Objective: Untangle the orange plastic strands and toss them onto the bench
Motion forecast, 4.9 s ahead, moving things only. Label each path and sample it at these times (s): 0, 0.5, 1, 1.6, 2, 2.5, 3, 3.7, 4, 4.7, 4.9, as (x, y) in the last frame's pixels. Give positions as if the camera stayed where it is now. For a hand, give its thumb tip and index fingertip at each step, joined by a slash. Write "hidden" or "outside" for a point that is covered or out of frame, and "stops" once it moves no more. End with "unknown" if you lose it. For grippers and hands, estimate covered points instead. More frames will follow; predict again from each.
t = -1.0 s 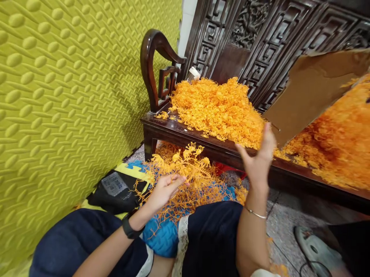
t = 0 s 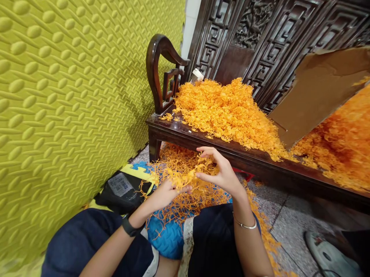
tangled orange plastic sprig: (188, 175) (189, 172) (192, 172) (214, 192) (221, 186) (225, 188) (230, 195) (195, 183) (188, 178) (178, 171) (180, 173)
left hand: (192, 188)/(193, 188) (192, 185)/(187, 194) (191, 181)/(188, 189) (200, 194)/(199, 208) (202, 196)/(200, 211) (203, 199)/(201, 215) (204, 203)/(200, 219) (186, 176)/(178, 189) (181, 171)/(176, 183) (170, 171)/(169, 180) (172, 174)/(172, 182)
right hand: (196, 174)/(199, 158) (199, 162)/(200, 166) (204, 157)/(208, 167) (230, 150)/(236, 166) (246, 146)/(253, 166) (258, 146)/(259, 167) (285, 148)/(287, 164) (325, 91)/(298, 100) (264, 95)/(267, 101) (195, 174)/(195, 156) (170, 190)/(173, 153)

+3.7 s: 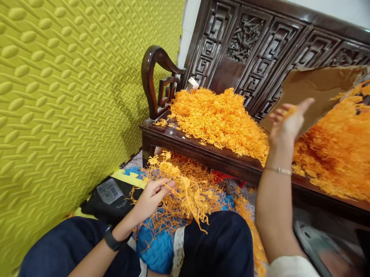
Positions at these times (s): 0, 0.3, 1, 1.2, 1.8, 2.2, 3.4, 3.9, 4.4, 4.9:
tangled orange plastic sprig: (186, 191) (179, 185) (170, 178) (172, 180) (178, 185) (169, 195) (181, 206) (162, 214) (159, 213) (154, 209)
left hand: (177, 183)/(169, 197) (172, 179)/(168, 190) (162, 178)/(161, 187) (164, 181)/(164, 189) (170, 187)/(176, 174) (174, 184)/(176, 179) (181, 203)/(172, 223) (165, 213)/(156, 238) (169, 190)/(168, 205) (165, 186)/(165, 201)
right hand: (306, 104)/(283, 111) (253, 105)/(256, 110) (185, 182)/(185, 164) (160, 198)/(164, 160) (176, 172)/(176, 163) (163, 183)/(159, 169) (216, 163)/(210, 165) (261, 147)/(244, 134) (241, 95)/(243, 88) (201, 130)/(194, 125)

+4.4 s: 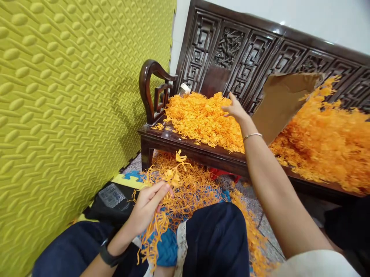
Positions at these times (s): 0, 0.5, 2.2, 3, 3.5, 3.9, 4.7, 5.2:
tangled orange plastic sprig: (164, 204) (158, 202) (157, 204) (155, 203) (148, 218) (155, 224) (170, 222) (173, 224)
left hand: (170, 184)/(171, 198) (167, 182)/(168, 196) (168, 181)/(167, 197) (169, 176)/(169, 190) unknown
right hand: (226, 100)/(229, 93) (195, 132)/(188, 128) (210, 110)/(213, 101) (185, 136)/(181, 136) (163, 187)/(159, 168) (174, 184)/(175, 189) (218, 147)/(214, 170) (224, 145)/(219, 167)

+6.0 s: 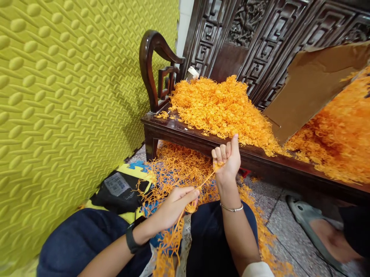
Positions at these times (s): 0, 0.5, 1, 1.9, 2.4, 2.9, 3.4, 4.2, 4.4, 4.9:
tangled orange plastic sprig: (176, 225) (169, 235) (147, 199) (170, 202) (183, 193) (183, 192) (176, 189) (163, 190) (162, 195) (165, 189)
left hand: (200, 191)/(194, 207) (191, 198)/(183, 223) (166, 166)/(162, 188) (191, 196)/(187, 188) (192, 198)/(191, 210) (191, 197)/(192, 211) (182, 182)/(183, 167) (161, 165)/(161, 170) (168, 170)/(167, 167) (177, 178)/(177, 181)
right hand: (238, 134)/(232, 158) (292, 115)/(277, 126) (255, 74)/(246, 80) (210, 150)/(205, 180) (218, 149)/(212, 177) (219, 143)/(213, 171) (213, 139)/(212, 162) (173, 171)/(172, 170) (177, 168)/(177, 170) (179, 169)/(183, 171)

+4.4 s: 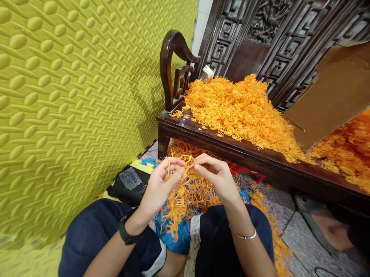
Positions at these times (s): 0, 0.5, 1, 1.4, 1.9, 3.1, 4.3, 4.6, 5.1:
tangled orange plastic sprig: (178, 192) (181, 186) (185, 186) (183, 191) (176, 75) (199, 189) (169, 193) (180, 179) (189, 180)
small orange plastic piece: hidden (198, 160) (239, 156) (232, 156) (266, 160) (268, 148) hidden hidden hidden
left hand: (185, 168)/(183, 165) (193, 176)/(192, 179) (200, 183)/(199, 186) (193, 173)/(192, 172) (224, 103)/(220, 75) (203, 211)/(204, 231) (163, 171)/(166, 150) (176, 164)/(166, 143) (191, 175)/(182, 159)
right hand: (194, 167)/(193, 168) (196, 168)/(199, 171) (248, 150)/(245, 151) (237, 154)/(231, 155) (278, 154)/(266, 158) (267, 162)/(267, 173) (234, 99)/(252, 87) (214, 138)/(209, 140) (196, 164)/(195, 165)

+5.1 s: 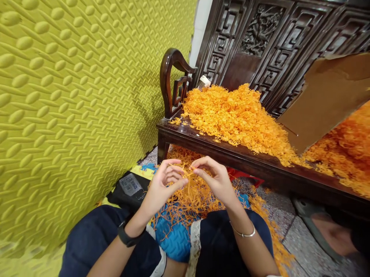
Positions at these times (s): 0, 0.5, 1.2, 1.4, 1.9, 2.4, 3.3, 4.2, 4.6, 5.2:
tangled orange plastic sprig: (188, 185) (194, 189) (188, 194) (184, 209) (192, 255) (200, 216) (180, 182) stops
left hand: (189, 181)/(181, 165) (183, 173)/(186, 172) (197, 188)/(190, 171) (196, 187)/(195, 200) (210, 249)/outside (202, 194)/(214, 193) (177, 162)/(182, 156) stops
right hand: (194, 170)/(193, 170) (201, 165)/(197, 156) (191, 173)/(195, 172) (202, 168)/(207, 170) (265, 202)/(261, 202) (296, 154)/(296, 148) (214, 171)/(211, 172) (207, 177)/(208, 175) (203, 193)/(211, 183) (198, 211)/(200, 197)

